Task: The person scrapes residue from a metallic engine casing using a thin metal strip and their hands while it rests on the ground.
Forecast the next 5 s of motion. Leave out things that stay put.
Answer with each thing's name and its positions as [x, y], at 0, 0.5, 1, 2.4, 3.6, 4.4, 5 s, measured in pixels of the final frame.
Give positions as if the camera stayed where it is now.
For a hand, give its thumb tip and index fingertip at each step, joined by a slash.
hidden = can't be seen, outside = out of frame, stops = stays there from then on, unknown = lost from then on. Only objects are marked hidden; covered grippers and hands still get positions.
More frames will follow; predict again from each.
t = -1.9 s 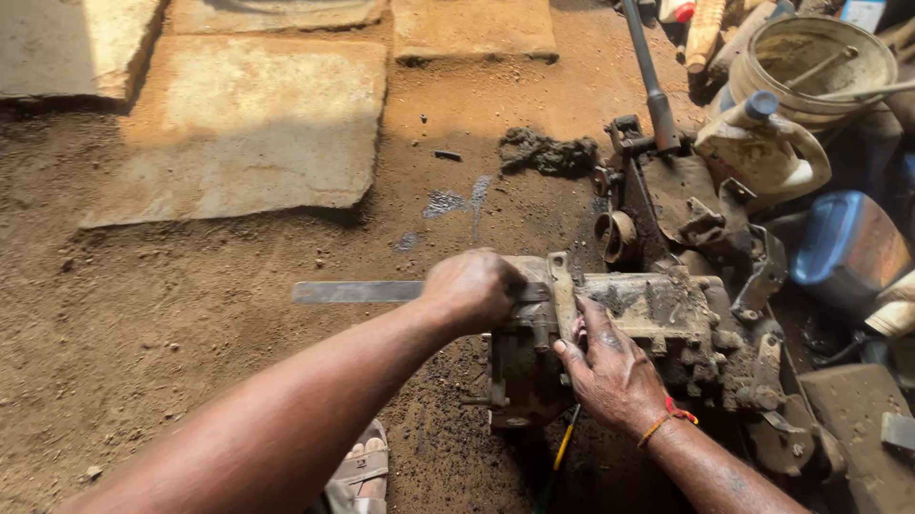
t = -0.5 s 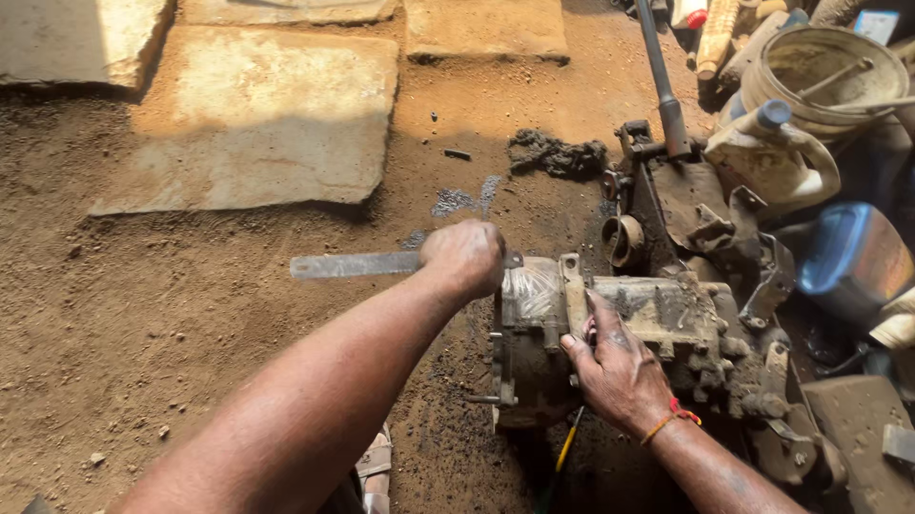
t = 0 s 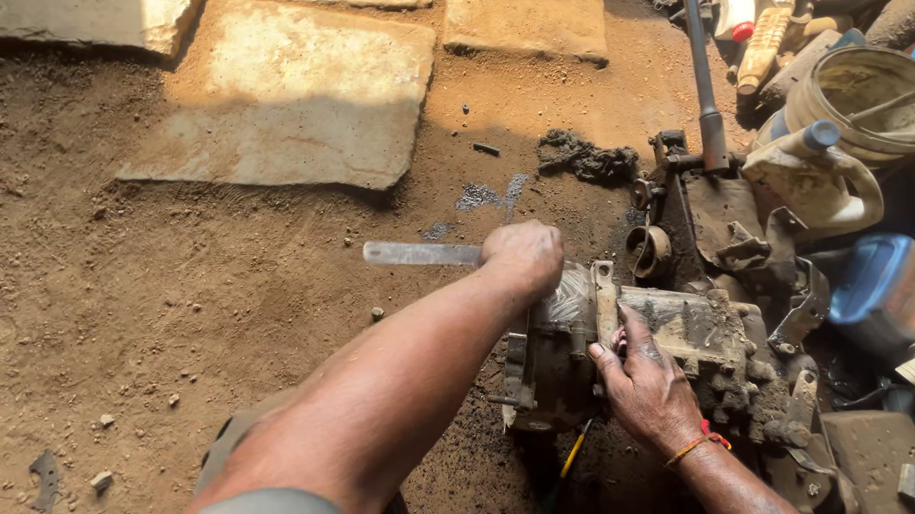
thin metal strip (hacksaw blade): [465, 256] [471, 252] [458, 269] [453, 256] [440, 250] [448, 250] [454, 281]
left hand: [548, 258]/[534, 264] [558, 261]/[558, 265] [552, 305]/[553, 307] [534, 281]/[542, 281] [521, 260]/[524, 265] [524, 252]/[525, 262] [550, 292]/[560, 306]

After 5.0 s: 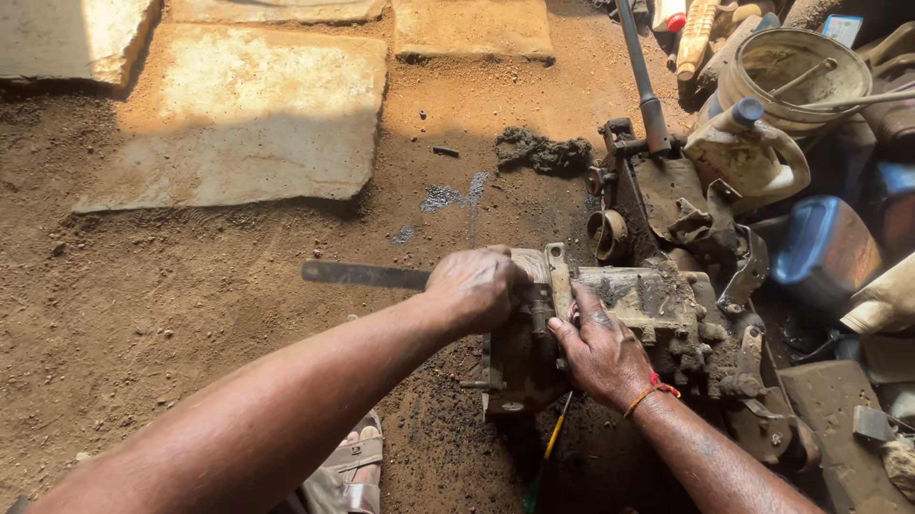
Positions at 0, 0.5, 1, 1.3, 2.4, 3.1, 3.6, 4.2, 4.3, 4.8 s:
thin metal strip (hacksaw blade): [419, 280] [432, 254] [440, 257] [387, 254] [424, 300] [411, 274] [417, 300] [435, 256] [503, 276] [568, 397]
dirty pink rag: [575, 314] [586, 288] [591, 271] [637, 266] [583, 307] [577, 308] [576, 310] [570, 301] [589, 283] [601, 397]
left hand: [513, 282]/[524, 294] [515, 256]/[518, 256] [529, 279]/[513, 289] [475, 225]/[481, 230] [462, 293]/[481, 265] [466, 249]/[465, 273] [471, 279]/[457, 305] [447, 159]/[459, 183] [485, 176]/[507, 197] [605, 314]/[617, 325]
right hand: [554, 320]/[576, 281] [571, 289]/[589, 248] [574, 278]/[603, 239] [637, 243]/[644, 229] [570, 331]/[591, 282] [567, 330]/[585, 283] [566, 331]/[584, 285] [566, 316]/[589, 265] [581, 303]/[602, 256] [597, 341]/[585, 326]

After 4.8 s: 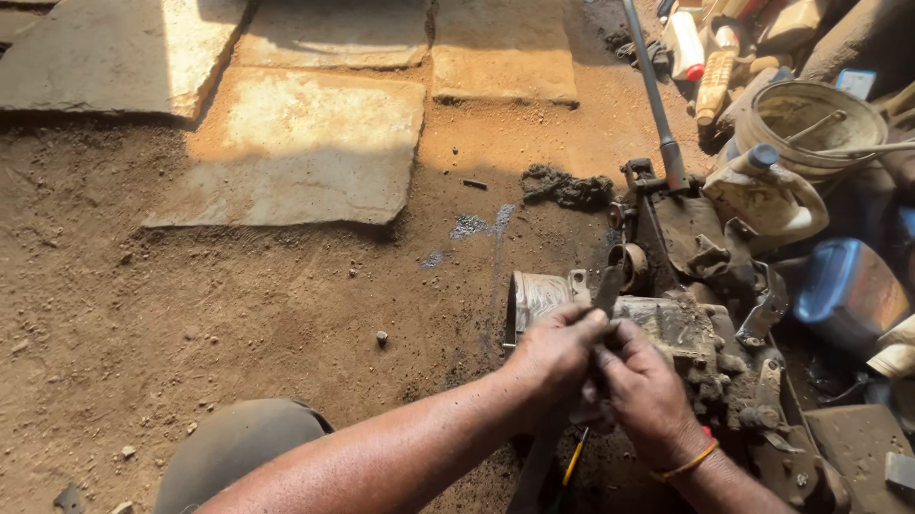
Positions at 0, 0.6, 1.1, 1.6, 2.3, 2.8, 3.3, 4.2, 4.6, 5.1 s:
thin metal strip (hacksaw blade): [568, 393] [672, 322] [660, 324] [627, 272] [632, 204] [574, 117] [582, 173] [561, 182] [567, 184] [534, 189]
dirty pink rag: [598, 393] [505, 183] [463, 134] [449, 133] [500, 187] [486, 171] [449, 137] stops
left hand: [600, 316]/[612, 328] [480, 149]/[491, 137] [437, 116]/[444, 109] [422, 108]/[429, 99] [507, 183]/[512, 182] [479, 149]/[484, 155] [453, 126]/[452, 129] [455, 127]/[454, 130] [462, 127]/[461, 132] [468, 128]/[468, 130]
right hand: [594, 343]/[584, 331] [682, 260]/[679, 244] [552, 314]/[544, 289] [532, 269]/[547, 261] [546, 202]/[560, 192] [560, 126]/[562, 124] [548, 240]/[556, 224] [535, 248]/[542, 231] [540, 258]/[550, 236] [528, 264]/[551, 239]

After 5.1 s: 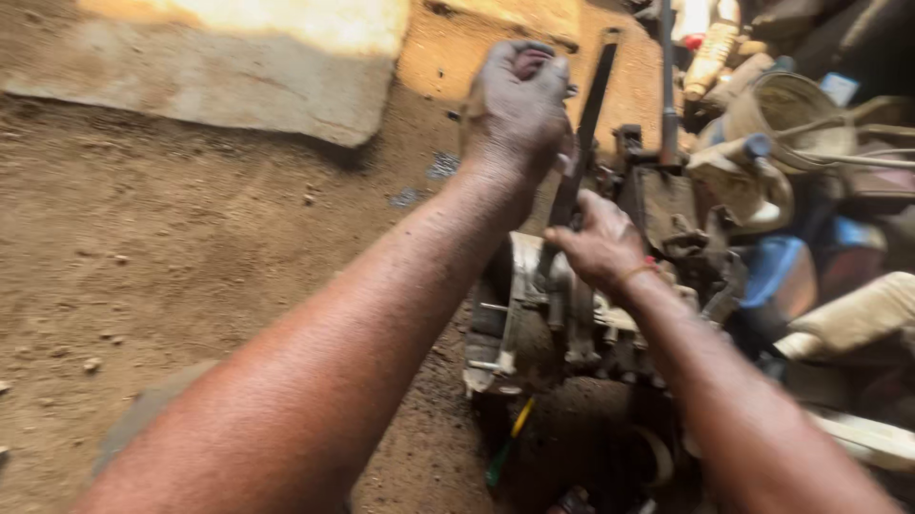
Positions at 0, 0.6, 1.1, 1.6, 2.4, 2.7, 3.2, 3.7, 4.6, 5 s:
thin metal strip (hacksaw blade): [580, 153] [606, 140] [604, 131] [634, 141] [674, 234] [684, 258] [690, 278] [651, 290] [643, 212] [652, 170]
dirty pink rag: [535, 69] [542, 63] [549, 72] [547, 74] [544, 88] [549, 84] [530, 75] [543, 73] stops
left hand: [571, 63]/[559, 63] [563, 58]/[551, 56] [572, 63]/[554, 61] [567, 76]/[550, 70] [565, 98]/[551, 90] [564, 89]/[552, 84] [552, 82]/[540, 76] [562, 75]/[546, 69] [562, 79]/[552, 74] [566, 83]/[551, 74]
right hand: [553, 237]/[580, 213] [556, 227]/[569, 205] [548, 228]/[554, 188] [554, 209]/[555, 214] [550, 247]/[548, 248] [556, 261]/[559, 263] [554, 280]/[560, 273] [547, 269]/[551, 266] [559, 246]/[564, 241] [560, 244]/[571, 258]

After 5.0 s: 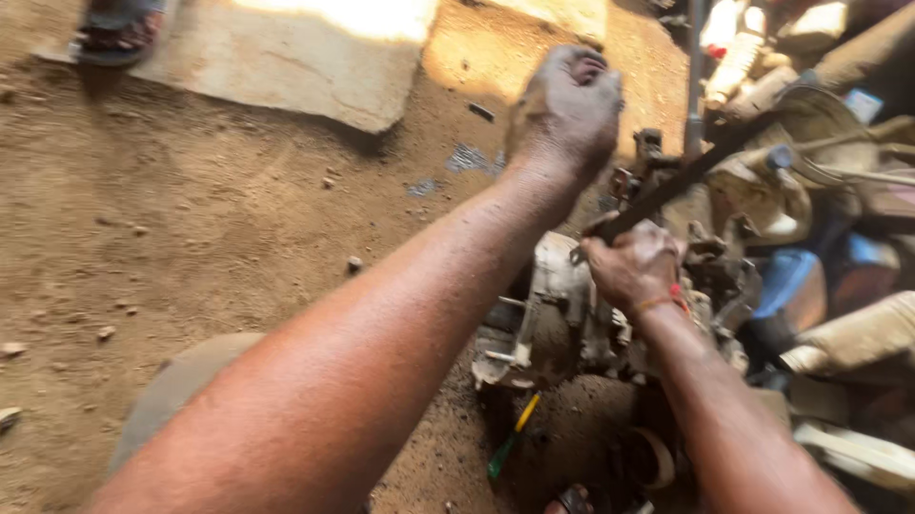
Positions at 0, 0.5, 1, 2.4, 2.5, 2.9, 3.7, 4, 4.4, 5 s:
thin metal strip (hacksaw blade): [686, 174] [659, 233] [635, 251] [793, 281] [772, 272] [676, 181] [693, 193] [670, 202] [690, 184] [620, 147]
left hand: [615, 80]/[598, 70] [611, 82]/[595, 78] [610, 80]/[595, 72] [534, 199]/[510, 189] [519, 241]/[501, 243] [541, 250]/[534, 273] [534, 244]/[533, 273] stops
right hand: [586, 243]/[596, 258] [565, 249]/[568, 248] [568, 271]/[564, 269] [682, 255]/[682, 255] [657, 270]/[659, 270] [611, 211]/[608, 217] [618, 244]/[614, 247] [610, 249]/[609, 252] [604, 230]/[598, 226] [586, 202]/[580, 201]

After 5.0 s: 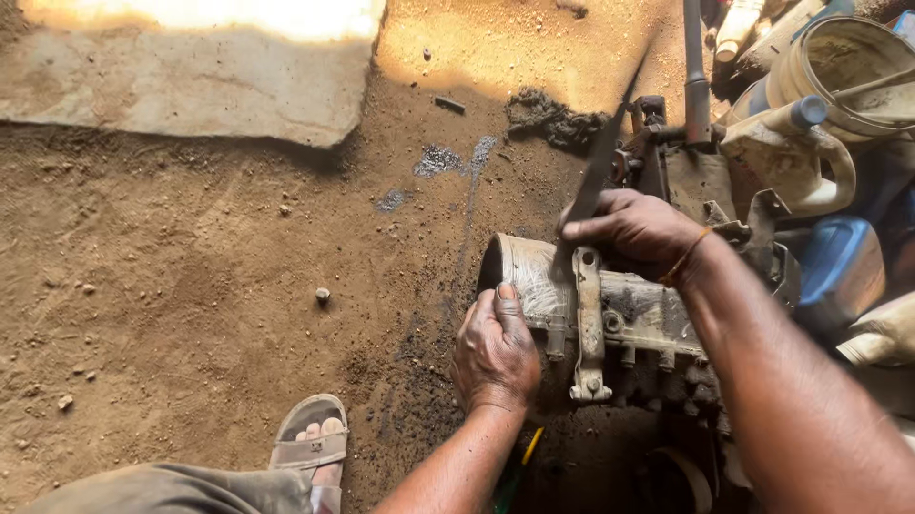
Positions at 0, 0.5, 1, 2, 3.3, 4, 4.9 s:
thin metal strip (hacksaw blade): [602, 157] [601, 150] [666, 230] outside [621, 370] hidden [599, 390]
dirty pink rag: hidden hidden hidden [452, 367] [743, 284] [660, 245] [586, 262]
left hand: [505, 284]/[511, 313] [507, 283]/[510, 306] [511, 280]/[520, 301] [417, 323]/[441, 334] [750, 187]/[727, 228] [656, 155]/[652, 189] [594, 205]/[591, 226]
right hand: [569, 226]/[562, 224] [573, 186]/[576, 189] [613, 327]/[611, 315] outside/[828, 478] [616, 363]/[577, 309] [576, 370]/[546, 337] [549, 365]/[533, 330]

